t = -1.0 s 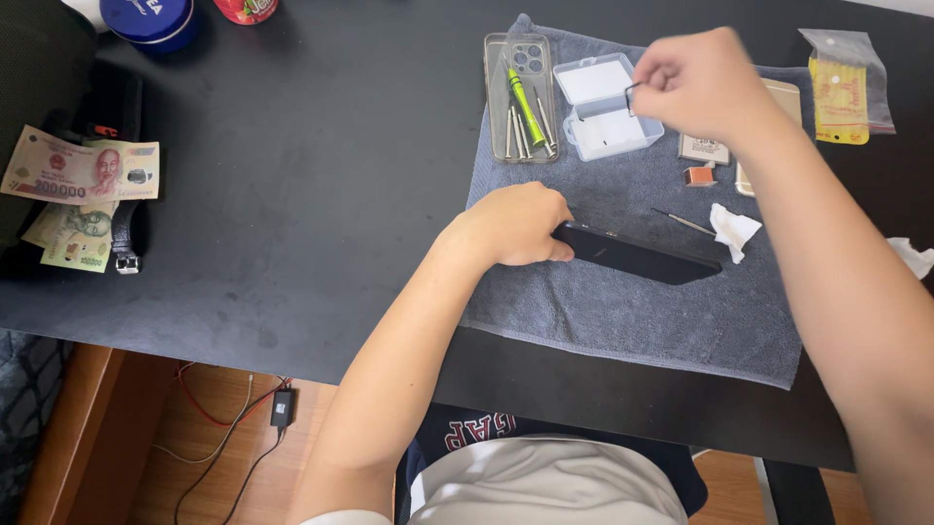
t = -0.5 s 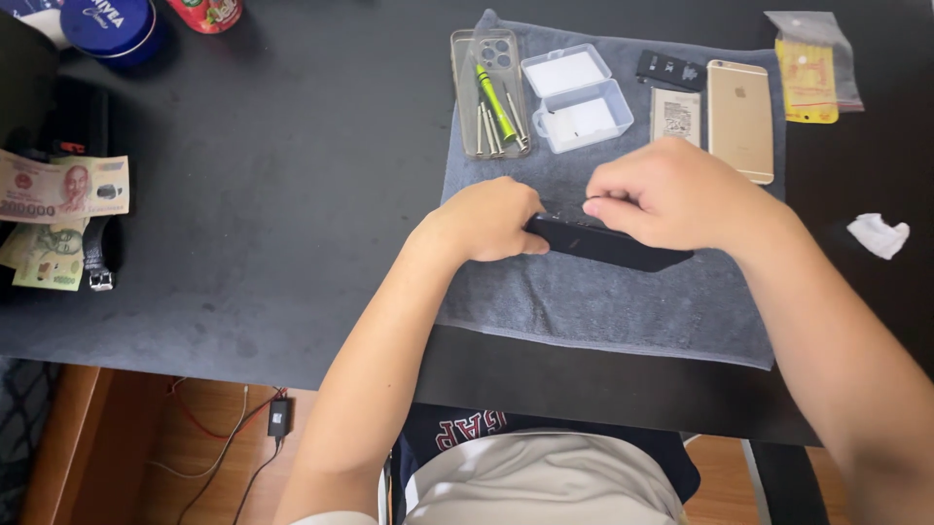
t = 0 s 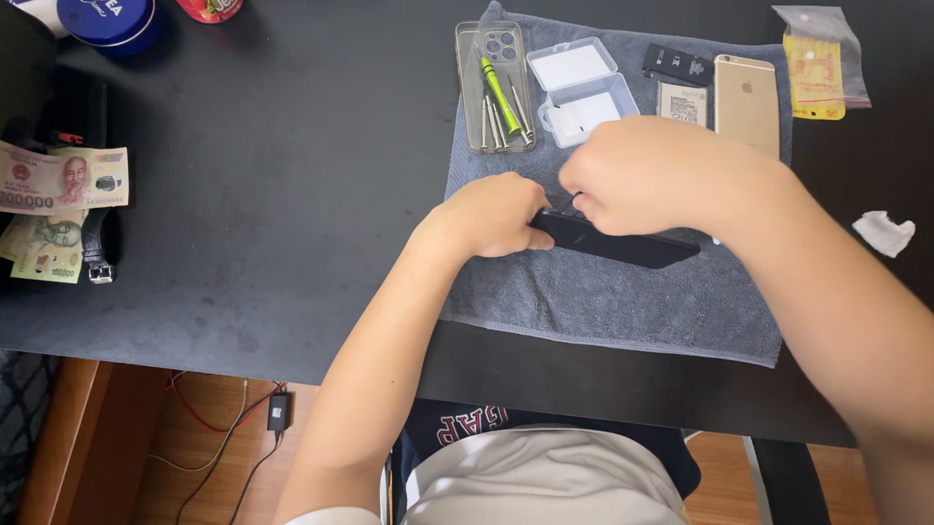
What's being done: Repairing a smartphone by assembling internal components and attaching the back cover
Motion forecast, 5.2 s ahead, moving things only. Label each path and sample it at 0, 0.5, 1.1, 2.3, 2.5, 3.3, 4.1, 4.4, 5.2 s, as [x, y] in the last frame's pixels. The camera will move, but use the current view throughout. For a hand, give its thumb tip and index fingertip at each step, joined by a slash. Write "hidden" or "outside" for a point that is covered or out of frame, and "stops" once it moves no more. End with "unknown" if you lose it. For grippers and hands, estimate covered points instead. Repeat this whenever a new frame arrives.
dark blue Oppo smartphone: [613, 241] [604, 252] [612, 241] [611, 241] [611, 240] [614, 242] [604, 241] [605, 232] [590, 248]
left hand: [548, 244]/[535, 229] [549, 244]/[536, 226] [547, 245]/[530, 234] [547, 245]/[532, 238] [546, 245]/[527, 237] [550, 244]/[533, 229] [541, 242]/[531, 237] [567, 200]/[578, 177] [557, 205]/[563, 180]
right hand: [583, 195]/[616, 213] [574, 214]/[595, 220] [592, 188]/[579, 188] [586, 191]/[574, 196] [587, 189]/[573, 195] [567, 209]/[559, 209] [630, 245]/[624, 235] [633, 247]/[637, 176] [617, 262]/[624, 204]

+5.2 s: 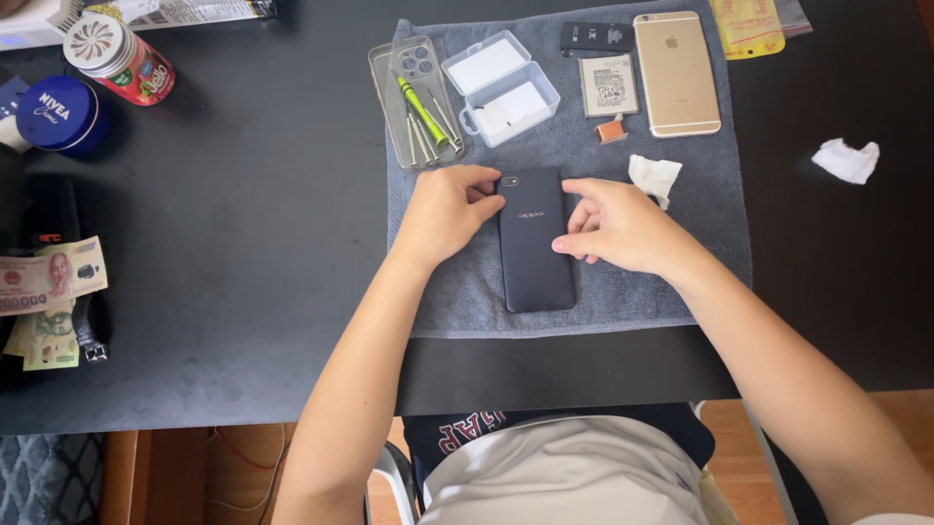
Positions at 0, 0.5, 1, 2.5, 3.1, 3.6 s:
left hand: [494, 204]/[497, 178] [473, 201]/[464, 202] stops
right hand: [562, 249]/[563, 188] [584, 229]/[582, 224] stops

